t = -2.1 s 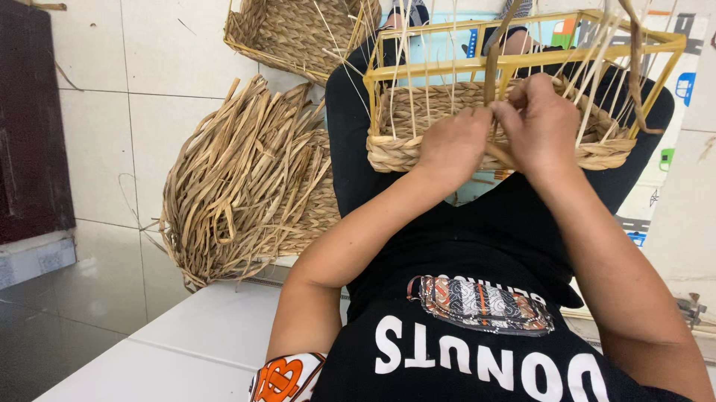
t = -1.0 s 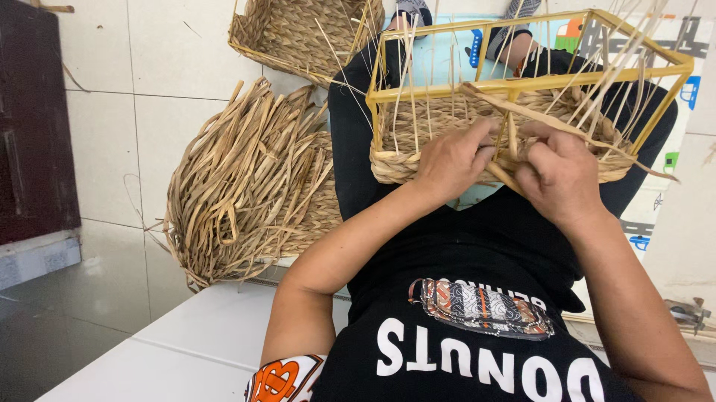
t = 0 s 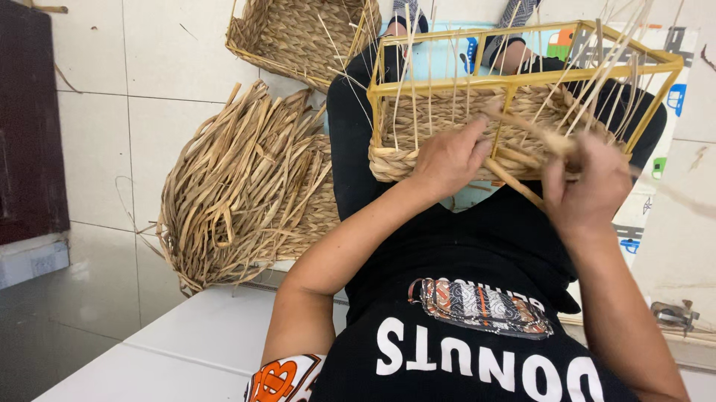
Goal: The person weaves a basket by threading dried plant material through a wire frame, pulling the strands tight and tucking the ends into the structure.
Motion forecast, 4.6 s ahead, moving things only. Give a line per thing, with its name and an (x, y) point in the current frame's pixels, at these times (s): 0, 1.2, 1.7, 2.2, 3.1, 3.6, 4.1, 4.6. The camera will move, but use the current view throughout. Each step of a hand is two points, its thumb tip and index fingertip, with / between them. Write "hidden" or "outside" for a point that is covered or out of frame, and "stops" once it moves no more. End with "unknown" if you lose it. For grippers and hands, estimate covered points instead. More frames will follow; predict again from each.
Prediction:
partly woven basket with yellow wire frame: (512, 106) (508, 103) (507, 102) (498, 104) (494, 102) (495, 98) (482, 105) (486, 100)
dried plant strand: (548, 136) (547, 129) (595, 130) (572, 152) (531, 191) (529, 225) (506, 238) (518, 232)
orange-brown dried plant strand: (517, 184) (536, 199) (545, 207) (543, 210) (608, 102) (595, 145) (547, 165) (542, 159)
left hand: (487, 143)/(494, 105) (490, 149)/(505, 116) (488, 150)/(494, 139) (486, 155)/(488, 148) (492, 150)/(493, 138) (494, 147)/(499, 142) (492, 158)/(482, 155) (500, 139)/(498, 124)
right hand: (562, 154)/(583, 120) (561, 147)/(573, 151) (615, 153)/(625, 161) unknown

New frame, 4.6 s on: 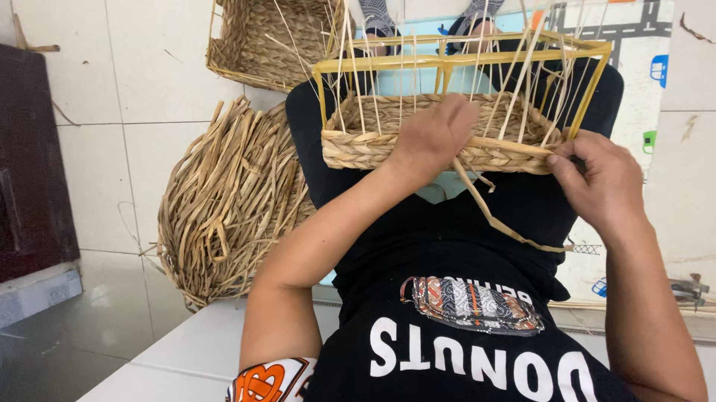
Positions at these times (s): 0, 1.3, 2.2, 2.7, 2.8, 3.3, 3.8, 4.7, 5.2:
dried plant strand: (498, 223) (527, 128) hidden hidden hidden hidden hidden hidden hidden
orange-brown dried plant strand: (515, 147) (517, 200) (534, 224) (600, 110) (602, 96) (574, 133) (528, 155) (562, 134) (559, 134)
left hand: (470, 132)/(466, 118) (473, 141)/(472, 132) (500, 139)/(505, 129) (504, 139)/(498, 139) (498, 137)/(492, 138) (497, 139)/(497, 133) (505, 139)/(514, 128) (242, 191)/(244, 187) (249, 184)/(247, 181)
right hand: (548, 158)/(559, 158) (509, 136)/(498, 142) (503, 159)/(519, 157) (528, 145)/(531, 132) (520, 145)/(518, 135) (520, 162)/(512, 154) (545, 162)/(552, 163) (582, 159)/(586, 156) (562, 168)/(572, 166)

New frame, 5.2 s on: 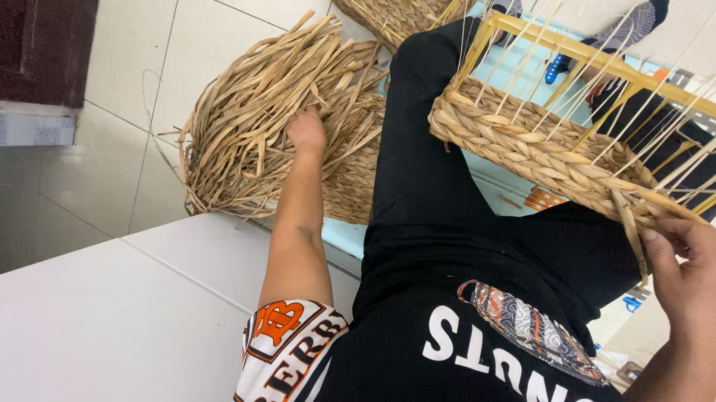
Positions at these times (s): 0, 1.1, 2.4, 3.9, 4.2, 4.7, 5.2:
partly woven basket with yellow wire frame: (576, 125) (567, 115) (611, 124) (590, 127) (608, 126) (594, 130) (587, 125)
orange-brown dried plant strand: (666, 203) (669, 198) (657, 204) (673, 218) outside (664, 220) (659, 213)
long pale dried plant strand: hidden (572, 161) (652, 260) (673, 248) outside (665, 259) (644, 260)
left hand: (311, 117)/(309, 113) (511, 128)/(517, 118) (621, 207)/(629, 201) (640, 199)/(635, 194) (639, 191)/(632, 191) (640, 190)/(647, 180) (642, 193)/(628, 192)
right hand: (651, 237)/(662, 239) (655, 246)/(657, 241) (654, 216)/(665, 201) outside (692, 215)/(700, 218) (701, 192)/(682, 202) (676, 230)/(702, 221)

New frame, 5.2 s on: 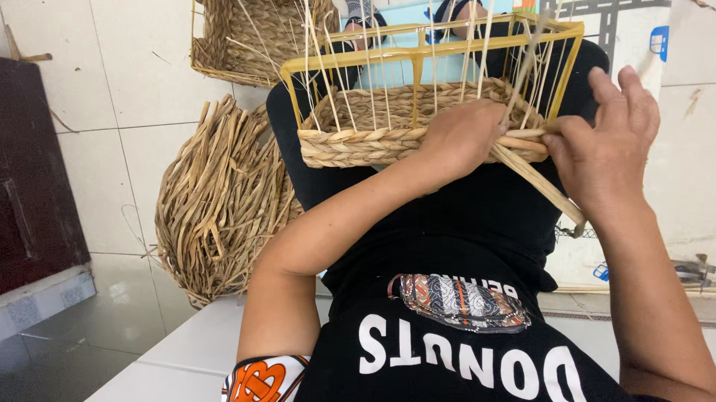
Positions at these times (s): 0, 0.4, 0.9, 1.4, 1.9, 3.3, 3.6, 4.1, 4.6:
orange-brown dried plant strand: (526, 134) (539, 144) (541, 147) (543, 149) (545, 152) (593, 196) (540, 158) (631, 106) (562, 67)
long pale dried plant strand: (537, 181) (528, 161) (560, 130) (557, 84) (609, 76) (559, 139) (553, 136) (545, 141) (550, 154)
left hand: (503, 124)/(494, 128) (526, 99)/(543, 77) (527, 143)/(518, 132) (518, 120)/(511, 112) (521, 126)/(515, 122) (534, 112)/(527, 111) (533, 116)/(526, 106) (546, 131)/(535, 124) (539, 137)/(537, 110)
right hand: (549, 142)/(560, 124) (553, 166)/(570, 154) (588, 145)/(596, 131) (530, 141)/(544, 122) (570, 119)/(571, 107) (573, 148)/(578, 150) (557, 164)/(570, 155) (565, 138)/(583, 131) (559, 91)/(567, 91)

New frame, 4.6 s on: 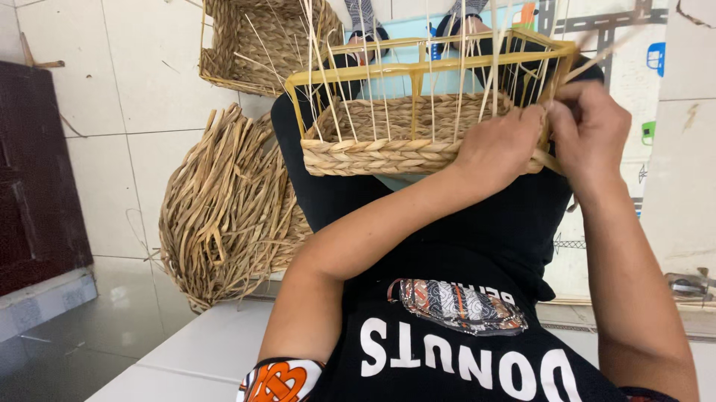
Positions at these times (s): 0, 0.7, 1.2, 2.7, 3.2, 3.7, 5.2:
partly woven basket with yellow wire frame: (427, 103) (428, 102) (426, 100) (457, 76) (498, 77) (447, 105) (468, 104)
orange-brown dried plant strand: (559, 78) (572, 130) (612, 135) (524, 81) (441, 153) (395, 193) (405, 191)
long pale dried plant strand: (548, 162) (563, 167) (562, 163) (581, 48) (579, 125) (508, 151) (439, 155)
left hand: (538, 145)/(535, 119) (536, 128)/(534, 135) (539, 125)/(532, 117) (477, 66)/(487, 52) (437, 121)/(430, 116) (371, 167)/(371, 155) (391, 151)/(388, 150)
right hand: (556, 101)/(564, 101) (586, 113)/(592, 102) (671, 117)/(634, 130) (562, 112)/(581, 96) (622, 81)/(617, 82) (490, 138)/(501, 125) (448, 165)/(461, 160)

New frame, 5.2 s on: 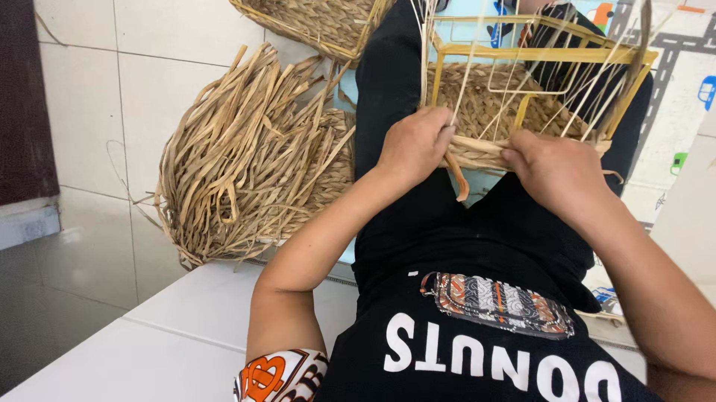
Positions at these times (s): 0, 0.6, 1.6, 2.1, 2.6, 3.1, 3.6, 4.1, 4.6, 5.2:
partly woven basket with yellow wire frame: (524, 100) (518, 105) (522, 103) (516, 94) (503, 94) (509, 97) (495, 97) (476, 105) (476, 105) (492, 101)
orange-brown dried plant strand: (458, 176) (453, 192) (491, 108) hidden hidden hidden hidden hidden hidden hidden
long pale dried plant strand: (487, 147) (586, 174) (679, 141) (669, 121) (515, 188) (514, 190) (514, 190) (452, 153) (494, 198) (499, 201)
long tan dried plant strand: hidden hidden hidden hidden hidden (329, 148) (333, 147) (261, 99) (456, 88) (590, 99)
left hand: (453, 131)/(449, 130) (461, 133)/(462, 129) (460, 132)/(457, 122) (469, 142)/(462, 135) (457, 123)/(453, 125) (314, 162)/(312, 160) (315, 166)/(311, 162) (257, 132)/(256, 119) (351, 131)/(342, 111) (451, 134)/(449, 130)
right hand: (509, 157)/(522, 155) (463, 181)/(482, 165) (479, 147)/(476, 147) (489, 142)/(492, 127) (605, 205)/(616, 213) (604, 179)/(610, 177) (533, 180)/(543, 170) (448, 168)/(441, 164) (534, 134)/(529, 124) (527, 160)/(532, 151)

